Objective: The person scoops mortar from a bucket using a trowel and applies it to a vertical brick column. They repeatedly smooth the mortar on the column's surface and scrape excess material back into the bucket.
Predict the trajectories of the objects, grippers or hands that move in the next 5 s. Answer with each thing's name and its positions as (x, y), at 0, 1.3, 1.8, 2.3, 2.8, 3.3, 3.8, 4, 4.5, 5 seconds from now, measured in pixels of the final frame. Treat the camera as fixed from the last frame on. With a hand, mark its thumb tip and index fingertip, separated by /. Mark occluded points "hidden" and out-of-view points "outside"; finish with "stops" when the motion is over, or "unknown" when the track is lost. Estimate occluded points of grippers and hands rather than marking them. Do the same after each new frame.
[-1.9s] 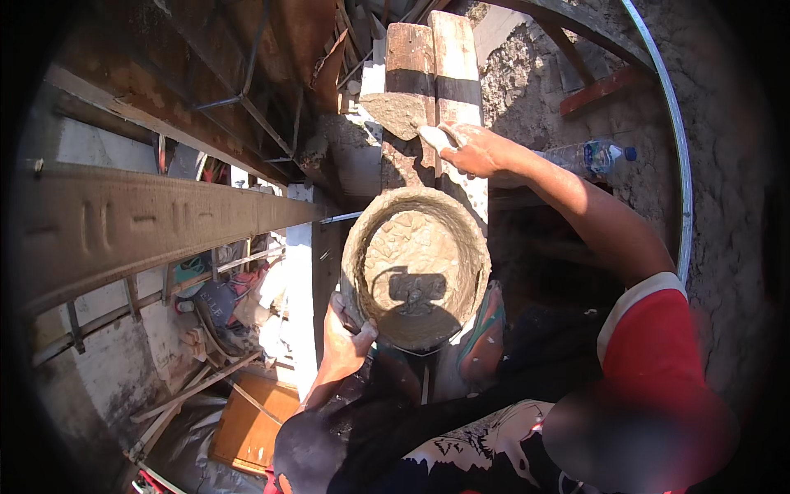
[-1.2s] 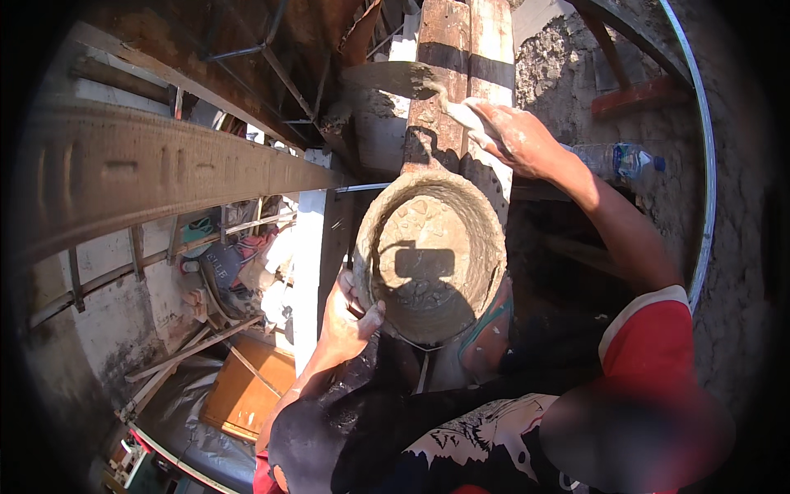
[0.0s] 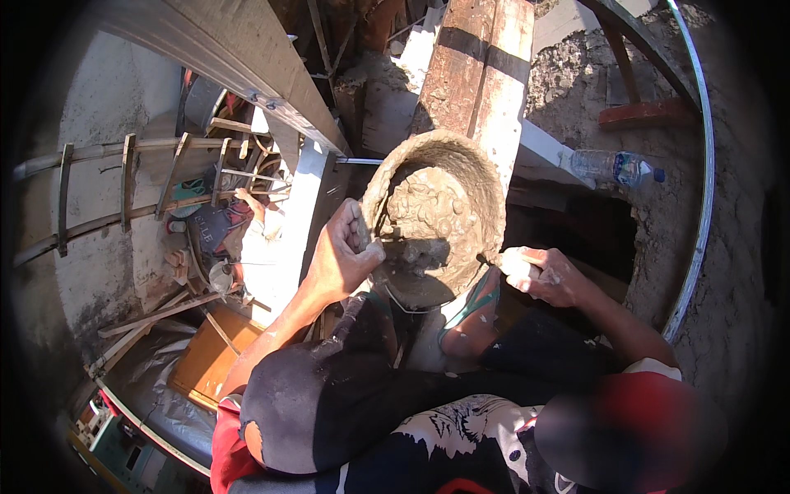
mortar bucket: (433, 217) (440, 214) (445, 226) (438, 222) (422, 222) (443, 220) (455, 228) (456, 230) (452, 227) (421, 227)
trowel with pale handle: (481, 258) (522, 202) (479, 261) (470, 265) (478, 127) (539, 129) (505, 232) (491, 263) (481, 278) (513, 189)
left hand: (378, 246)/(376, 212) (458, 276)/(439, 208) (416, 262)/(412, 226) (385, 243)/(375, 227) (363, 242)/(351, 225) (398, 245)/(390, 223) (428, 274)/(415, 262) (425, 274)/(421, 246) (398, 259)/(393, 231) (361, 238)/(347, 229)
right hand: (516, 282)/(509, 259) (548, 212)/(543, 191) (498, 290)/(497, 265) (503, 297)/(494, 273) (536, 151)/(525, 158) (610, 197)/(605, 152) (527, 256)/(526, 232) (511, 291)/(507, 267) (499, 306)/(493, 283) (576, 239)/(563, 228)

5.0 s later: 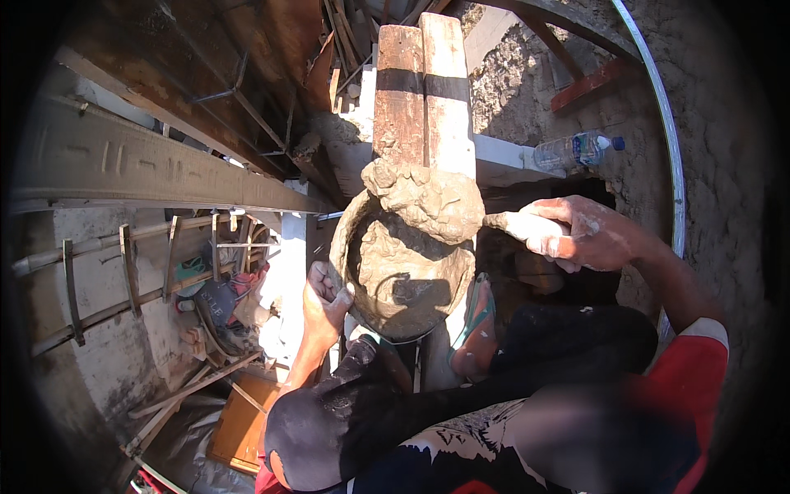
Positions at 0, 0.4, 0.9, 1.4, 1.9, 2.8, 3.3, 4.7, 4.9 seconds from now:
mortar bucket: (402, 266) (414, 254) (445, 252) (429, 262) (421, 256) (418, 253) (434, 256) (401, 270) (409, 255)
trowel with pale handle: (467, 215) (356, 116) (504, 213) (469, 280) (474, 285) (400, 108) (485, 219) (457, 219) (358, 130)
left hand: (351, 288)/(338, 282) (377, 284)/(361, 271) (430, 296)/(418, 261) (406, 303)/(397, 274) (376, 287)/(364, 271) (381, 277)/(363, 242) (421, 294)/(413, 279) (350, 277)/(338, 247) (363, 275)/(356, 246)
right hand: (534, 244)/(526, 235) (375, 136)/(389, 127) (538, 230)/(527, 204) (493, 302)/(480, 278) (510, 307)/(501, 289) (447, 131)/(445, 108) (519, 226)/(510, 214) (529, 244)/(525, 246) (397, 133)/(417, 151)

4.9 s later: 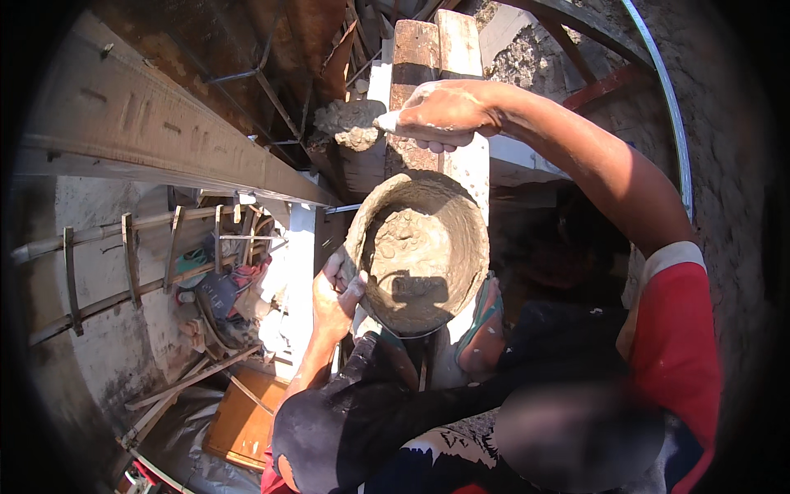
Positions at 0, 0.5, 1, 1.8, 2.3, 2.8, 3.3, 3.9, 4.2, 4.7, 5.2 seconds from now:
mortar bucket: (416, 252) (441, 253) (444, 258) (409, 245) (415, 250) (365, 265) (265, 329) (280, 345) (281, 338) (304, 307) (394, 251)
trowel with pale handle: (368, 123) (528, 207) (490, 250) (472, 284) (388, 118) (396, 137) (349, 150) (352, 145) (358, 151) (352, 134) (486, 187)
left hand: (371, 272)/(362, 242) (398, 268)/(390, 233) (425, 289)/(420, 260) (352, 268)/(340, 235) (350, 269)/(334, 240) (315, 307)/(303, 270) (251, 378)/(235, 361) (271, 384)/(261, 373) (274, 378)/(263, 365) (281, 353)/(264, 332) (350, 287)/(338, 241)
right hand: (407, 128)/(427, 146) (595, 240)/(578, 200) (528, 263)/(520, 245) (520, 321)/(510, 304) (399, 122)/(427, 138) (401, 170)/(404, 166) (356, 200)/(360, 171) (358, 194)/(358, 172) (394, 184)/(383, 162) (361, 178)/(362, 173) (553, 220)/(539, 183)

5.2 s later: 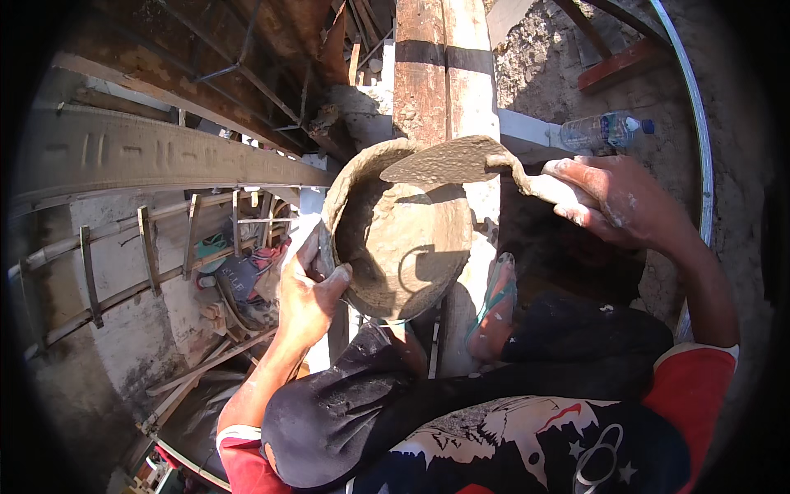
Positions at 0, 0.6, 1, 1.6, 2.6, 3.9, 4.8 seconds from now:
mortar bucket: (396, 232) (456, 206) (463, 203) (415, 226) (459, 177) (401, 214) (451, 207)
trowel with pale handle: (491, 164) (502, 210) (489, 243) (486, 189) (509, 141) (471, 138) (494, 168)
left hand: (350, 270)/(339, 224) (453, 242)/(438, 201) (433, 234)/(430, 185) (374, 247)/(362, 214) (439, 204)/(425, 159) (368, 249)/(346, 215) (450, 252)/(436, 201)
right hand: (565, 201)/(549, 161) (531, 230)/(522, 212) (512, 258)/(500, 251) (559, 196)/(556, 213) (544, 175)/(540, 147) (540, 122)/(549, 151) (529, 181)/(514, 159)

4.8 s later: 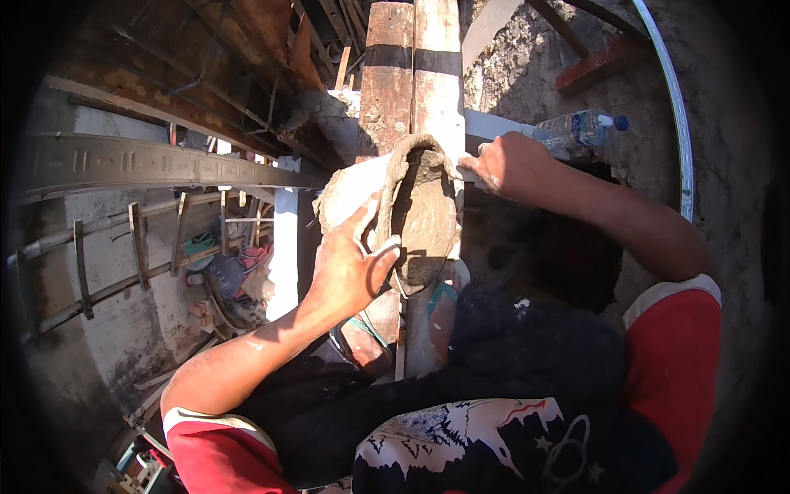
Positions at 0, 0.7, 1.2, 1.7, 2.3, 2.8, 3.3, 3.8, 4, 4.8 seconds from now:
mortar bucket: (397, 207) (378, 210) (360, 215) (379, 210) (399, 218) (388, 207) (360, 212) (381, 202) (404, 199) (402, 209)
trowel with pale handle: (452, 170) (438, 236) (370, 108) (449, 114) (446, 225) (434, 241) (371, 98) (436, 88) (458, 148) (434, 240)
left hand: (395, 251)/(384, 202) (344, 243)/(335, 194) (333, 250)/(319, 211) (352, 231)/(340, 183) (388, 267)/(388, 217) (350, 240)/(339, 194) (334, 250)/(321, 213) (357, 229)/(339, 182) (394, 224)/(381, 174) (373, 245)/(362, 195)
right hand: (487, 182)/(473, 161) (474, 247)/(465, 229) (420, 85)/(440, 106) (530, 133)/(511, 93) (475, 238)/(461, 217) (474, 255)/(464, 240) (414, 85)/(436, 104) (507, 109)/(486, 72) (513, 168)/(495, 139) (473, 251)/(472, 241)

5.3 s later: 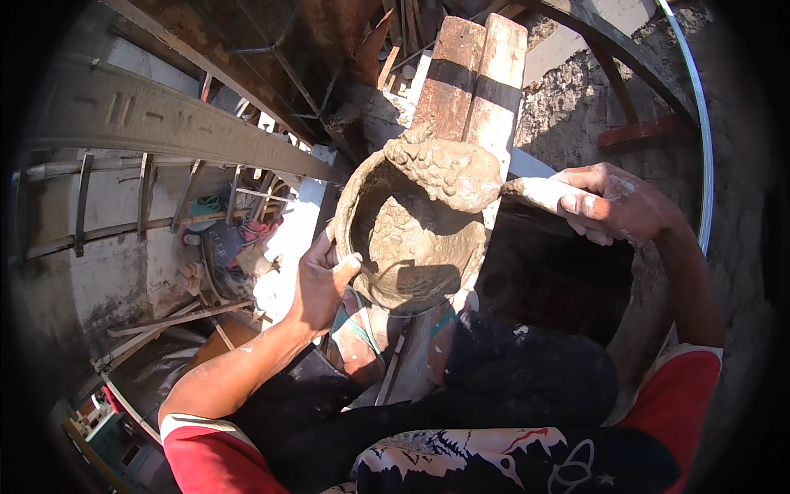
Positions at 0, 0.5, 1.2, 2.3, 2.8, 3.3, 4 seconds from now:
mortar bucket: (410, 232) (422, 223) (448, 203) (434, 213) (405, 211) (434, 212) (448, 230)
trowel with pale handle: (488, 183) (456, 90) (504, 181) (471, 244) (394, 99) (492, 182) (475, 233)
left hand: (363, 255)/(355, 215) (391, 245)/(386, 194) (446, 248)/(443, 196) (386, 229)/(380, 184) (363, 241)/(357, 201) (403, 230)/(395, 181) (430, 274)/(427, 232)
right hand: (560, 200)/(549, 207) (523, 115)/(522, 97) (533, 214)/(527, 202) (519, 275)/(512, 267) (439, 103)/(455, 125) (550, 226)/(540, 195) (500, 253)/(505, 239)

